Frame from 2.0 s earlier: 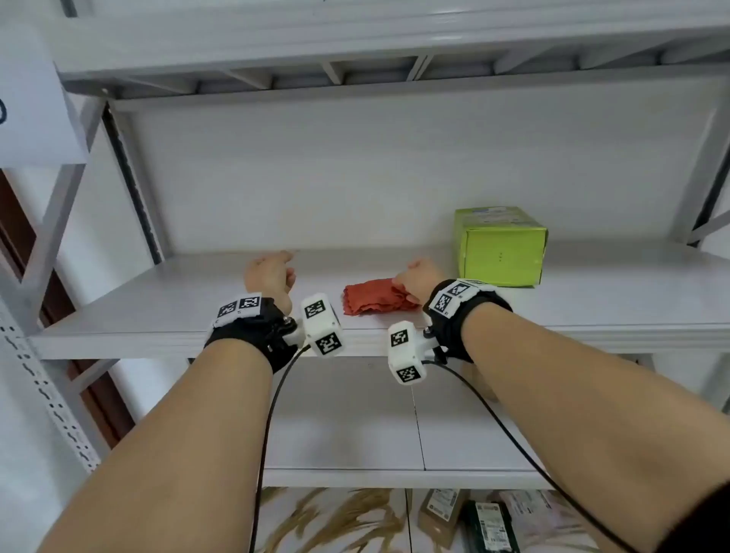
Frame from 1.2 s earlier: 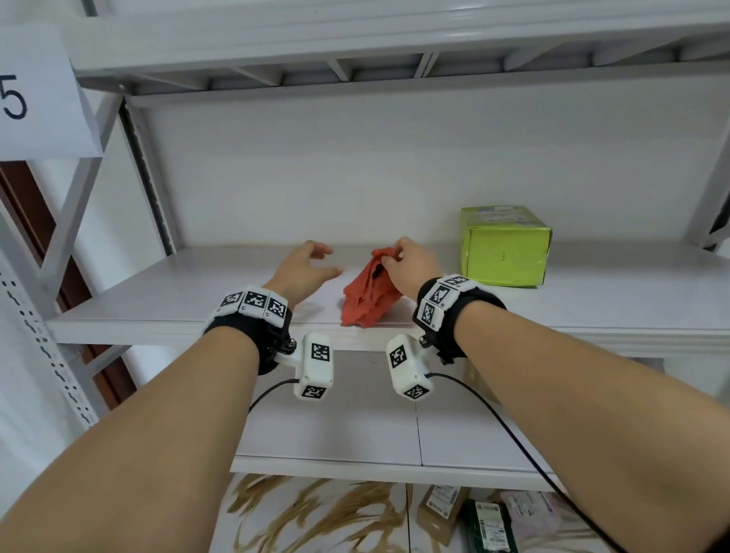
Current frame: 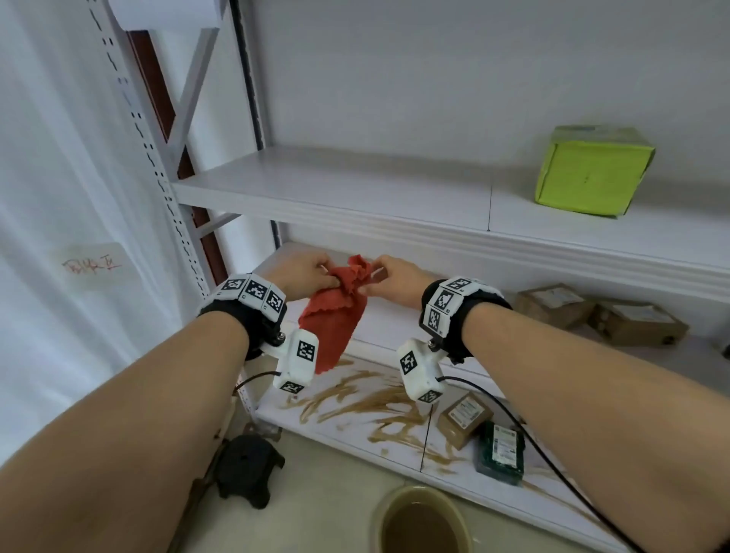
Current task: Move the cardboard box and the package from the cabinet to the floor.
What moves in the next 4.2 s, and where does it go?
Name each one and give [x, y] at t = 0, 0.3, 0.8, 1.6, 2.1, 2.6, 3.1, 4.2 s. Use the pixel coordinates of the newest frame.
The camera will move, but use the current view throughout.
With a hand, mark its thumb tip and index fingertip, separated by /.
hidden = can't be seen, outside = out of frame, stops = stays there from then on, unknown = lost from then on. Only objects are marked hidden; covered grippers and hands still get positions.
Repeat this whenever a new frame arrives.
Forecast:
red rag: [335, 314] [313, 310] [295, 293] [376, 297] [363, 292] [367, 329] [385, 400] [377, 442]
left hand: [341, 287]/[333, 286] [313, 280]/[312, 277] [301, 264]/[306, 262] [368, 263]/[379, 266] [354, 265]/[369, 264] [347, 303]/[359, 305] [380, 380]/[381, 383] [372, 424]/[370, 405]
right hand: [358, 289]/[367, 272] [324, 285]/[328, 261] [309, 268]/[316, 271] [389, 289]/[390, 279] [365, 305]/[371, 306] [379, 325]/[375, 332] [383, 406]/[385, 408] [388, 421]/[382, 426]

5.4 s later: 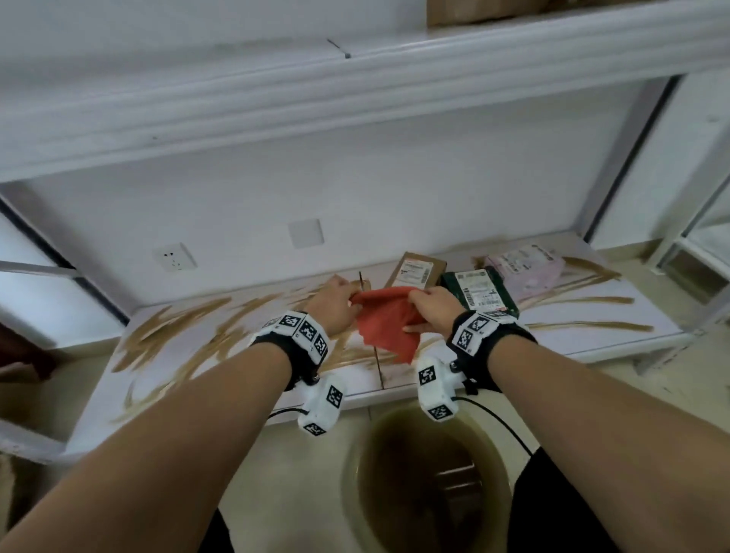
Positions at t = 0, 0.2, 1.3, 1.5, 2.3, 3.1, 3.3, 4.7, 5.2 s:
red rag: [388, 320] [436, 308] [420, 293] [392, 298] [151, 438] [126, 465] [125, 463] [372, 324] [360, 325]
small brown cardboard box with label: [414, 275] [414, 275] [381, 281] [344, 291] [0, 513] outside outside hidden hidden
left hand: [360, 306]/[363, 298] [382, 301]/[383, 286] [391, 310]/[372, 274] [354, 315]/[330, 282] [57, 501]/outside outside outside [368, 322]/[362, 318] [358, 322]/[354, 316]
right hand: [407, 294]/[404, 303] [452, 284]/[436, 292] [427, 273]/[419, 280] [397, 280]/[388, 285] [163, 411]/[127, 430] [139, 440]/[99, 462] [143, 433]/[106, 450] [448, 322]/[484, 294] [455, 322]/[498, 292]

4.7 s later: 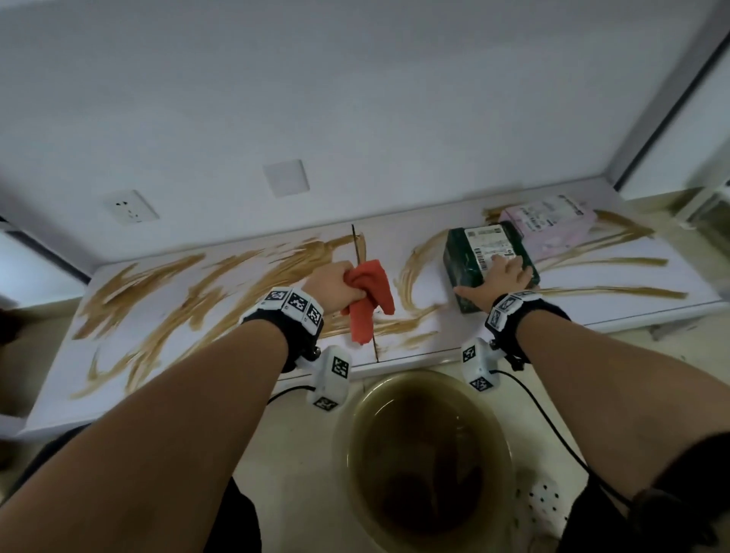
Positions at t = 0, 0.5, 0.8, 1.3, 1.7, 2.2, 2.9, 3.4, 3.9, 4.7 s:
red rag: [367, 295] [353, 295] [329, 293] [83, 343] outside outside outside outside outside [379, 246]
dark green package with label: [488, 262] [485, 268] [429, 265] [223, 306] outside outside outside outside stops
left hand: [363, 293]/[356, 287] [350, 292]/[346, 284] [322, 295]/[324, 285] [69, 352]/[69, 334] outside outside outside outside outside [360, 248]/[382, 232]
right hand: [457, 290]/[502, 256] [466, 290]/[520, 255] [409, 286]/[461, 255] [180, 342]/[248, 276] outside outside outside outside [161, 356]/[190, 315] [475, 256]/[481, 232]

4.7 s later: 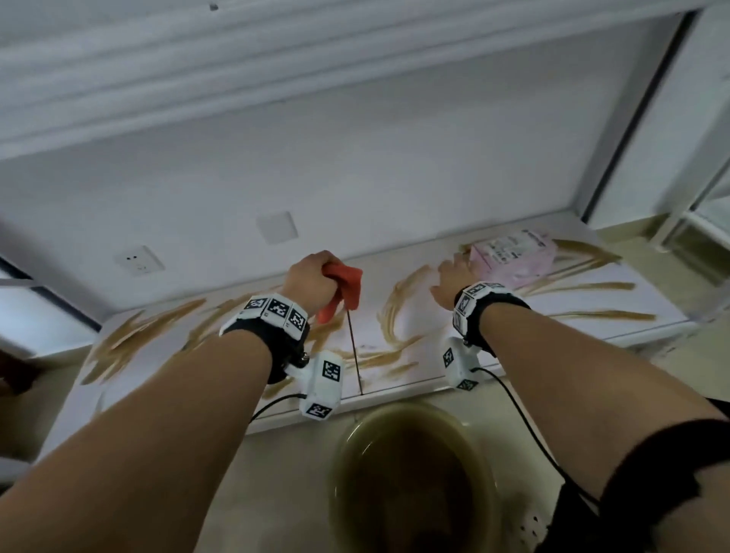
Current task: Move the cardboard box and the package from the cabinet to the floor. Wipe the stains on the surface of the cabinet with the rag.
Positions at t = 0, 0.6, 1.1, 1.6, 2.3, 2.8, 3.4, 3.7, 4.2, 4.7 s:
red rag: [343, 287] [359, 268] [366, 274] [286, 288] outside outside outside outside outside outside
pink package with label: [513, 258] [526, 253] [495, 257] [397, 277] outside outside outside outside outside outside
left hand: [327, 290]/[346, 275] [345, 272]/[363, 262] [350, 272]/[367, 263] [265, 292]/[285, 280] outside outside outside outside outside outside
right hand: [439, 291]/[445, 269] [449, 276]/[459, 253] [457, 269]/[461, 256] [368, 291]/[370, 292] outside outside outside outside outside outside

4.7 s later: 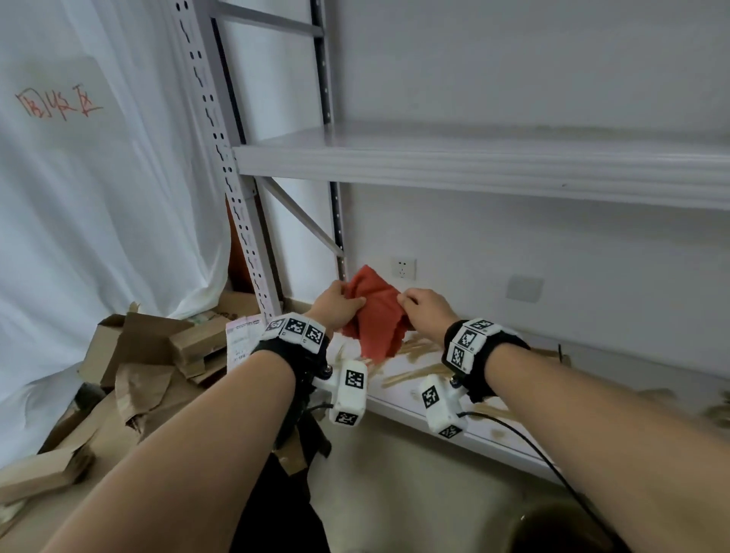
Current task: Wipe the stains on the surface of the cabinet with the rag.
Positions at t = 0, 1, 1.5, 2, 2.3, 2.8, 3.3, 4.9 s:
red rag: [375, 312] [461, 340] [436, 334] [429, 345] [410, 354] [365, 355] [369, 352] [366, 371]
left hand: [366, 299]/[354, 292] [433, 294]/[437, 307] [419, 297]/[426, 308] [418, 326]/[435, 325] [380, 331]/[393, 327] [343, 333]/[357, 325] [362, 354]/[367, 341] [356, 377]/[368, 367]
right hand: [399, 295]/[397, 311] [490, 326]/[499, 334] [459, 321]/[464, 320] [432, 328]/[434, 326] [413, 340]/[413, 338] [368, 336]/[365, 335] [371, 326]/[369, 329] unknown

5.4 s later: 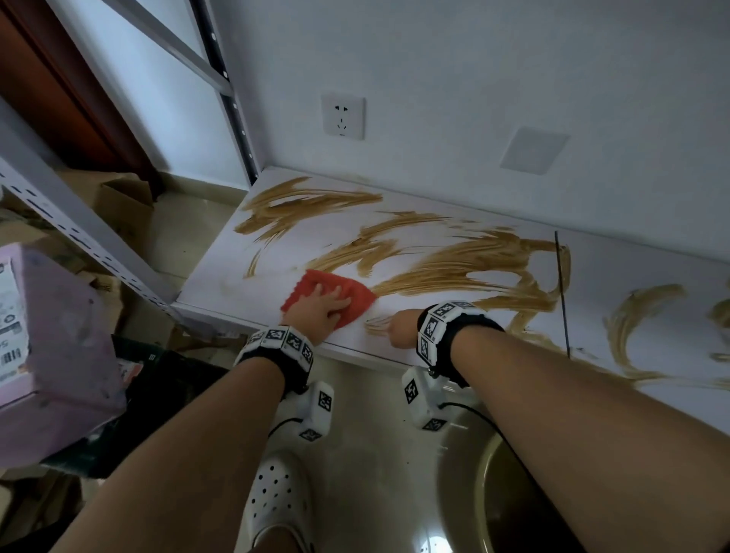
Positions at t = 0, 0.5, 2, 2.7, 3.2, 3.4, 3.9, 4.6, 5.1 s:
red rag: [333, 296] [257, 288] [324, 298] [319, 291] [350, 281] [312, 283] [344, 279] [322, 282] [279, 277]
left hand: [338, 312]/[353, 294] [257, 299]/[269, 279] [288, 280]/[290, 263] [257, 311]/[249, 303] [250, 312]/[244, 304] [251, 310]/[248, 304] [246, 310]/[249, 306] [246, 304]/[249, 311] [251, 296]/[254, 303]

